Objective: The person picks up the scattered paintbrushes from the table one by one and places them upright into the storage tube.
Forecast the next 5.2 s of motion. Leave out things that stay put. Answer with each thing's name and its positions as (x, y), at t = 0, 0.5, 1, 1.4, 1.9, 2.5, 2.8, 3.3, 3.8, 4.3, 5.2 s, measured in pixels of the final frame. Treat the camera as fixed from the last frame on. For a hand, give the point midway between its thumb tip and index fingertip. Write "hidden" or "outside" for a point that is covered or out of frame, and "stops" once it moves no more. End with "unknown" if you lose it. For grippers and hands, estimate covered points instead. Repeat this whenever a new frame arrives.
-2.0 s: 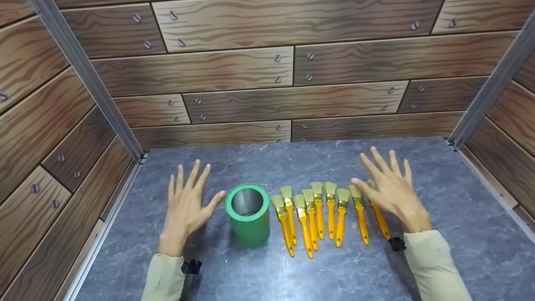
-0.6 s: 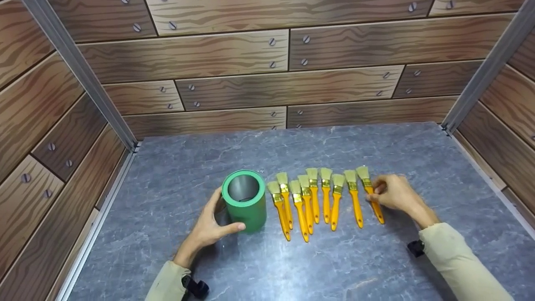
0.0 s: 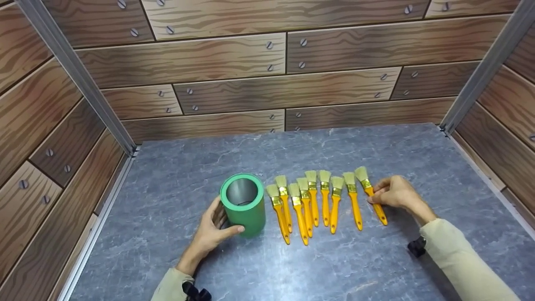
yellow-handled paintbrush: (371, 195) (373, 191) (364, 178) (343, 169) (315, 164) (285, 160) (273, 159) (255, 160) (245, 174) (241, 199) (241, 199)
right hand: (375, 199) (376, 196) (368, 185) (349, 177) (322, 171) (293, 168) (281, 168) (263, 168) (252, 181) (255, 181) (294, 178)

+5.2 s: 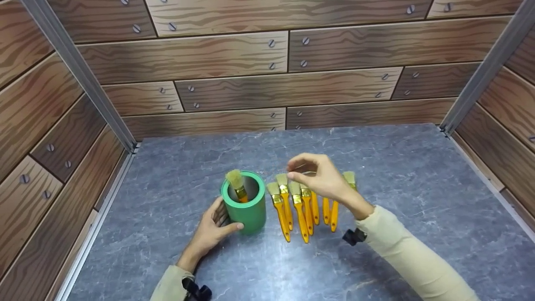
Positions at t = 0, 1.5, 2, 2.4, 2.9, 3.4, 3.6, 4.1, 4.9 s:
yellow-handled paintbrush: (351, 183) (351, 183) (354, 200) (355, 199) (356, 197) (346, 184) (338, 178) (316, 162) (274, 154)
right hand: (295, 176) (351, 196) (359, 204) (360, 204) (360, 202) (350, 190) (344, 184) (321, 170) (283, 163)

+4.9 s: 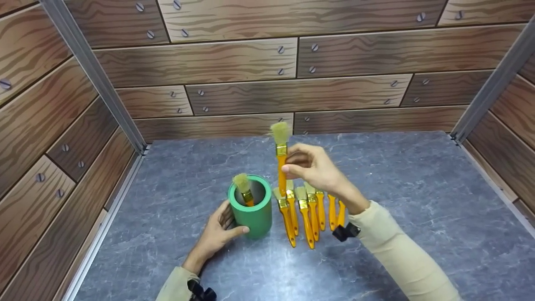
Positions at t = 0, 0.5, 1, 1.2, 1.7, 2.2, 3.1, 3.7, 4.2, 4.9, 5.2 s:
yellow-handled paintbrush: (282, 160) (269, 160) (253, 166) (247, 172) (245, 201) stops
right hand: (290, 168) (278, 168) (260, 173) (255, 179) (254, 181) (270, 182) (323, 191) (342, 203) (346, 213) (350, 212) (353, 212)

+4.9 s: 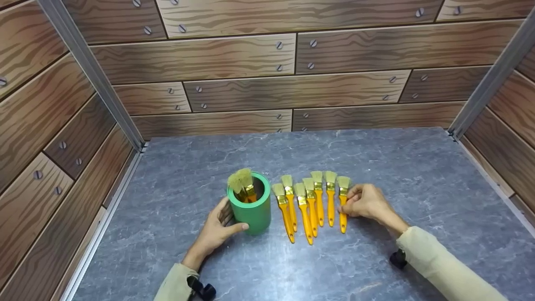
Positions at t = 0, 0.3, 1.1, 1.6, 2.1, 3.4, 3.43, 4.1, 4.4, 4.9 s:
yellow-handled paintbrush: (344, 204) (345, 203) (350, 195) (341, 176) (320, 167) (264, 158) (264, 158) (244, 185) (248, 193) (248, 193)
right hand: (349, 208) (351, 207) (353, 201) (345, 184) (327, 176) (273, 169) (272, 169) (257, 182) (258, 183) (274, 183)

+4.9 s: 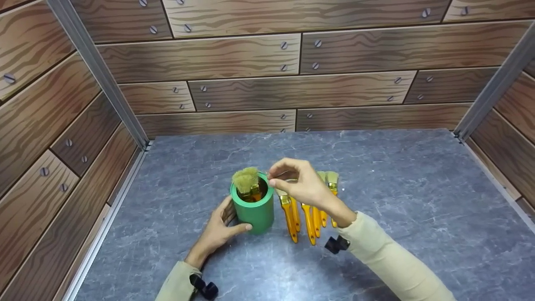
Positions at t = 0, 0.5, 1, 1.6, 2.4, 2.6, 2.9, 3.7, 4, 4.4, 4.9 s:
yellow-handled paintbrush: (334, 193) (334, 193) (334, 193) (334, 193) (332, 198) (333, 198) (333, 196) (320, 163) (305, 159) (287, 156) (268, 159)
right hand: (277, 182) (300, 185) (320, 191) (334, 198) (339, 204) (340, 204) (340, 205) (325, 175) (311, 171) (293, 169) (275, 172)

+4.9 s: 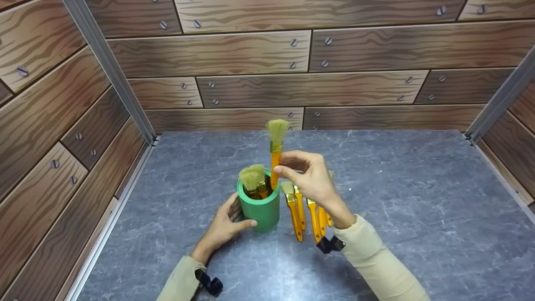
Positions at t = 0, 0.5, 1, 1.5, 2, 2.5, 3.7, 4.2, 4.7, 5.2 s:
yellow-handled paintbrush: (276, 156) (257, 168) (259, 193) stops
yellow-handled paintbrush: (330, 219) (330, 219) (330, 219) (330, 219) (330, 219) (330, 219) (338, 198) (339, 199) (343, 186) (337, 169)
right hand: (282, 170) (264, 178) (263, 180) (280, 179) (304, 185) (322, 194) (339, 205) (341, 206) (342, 195) (329, 179)

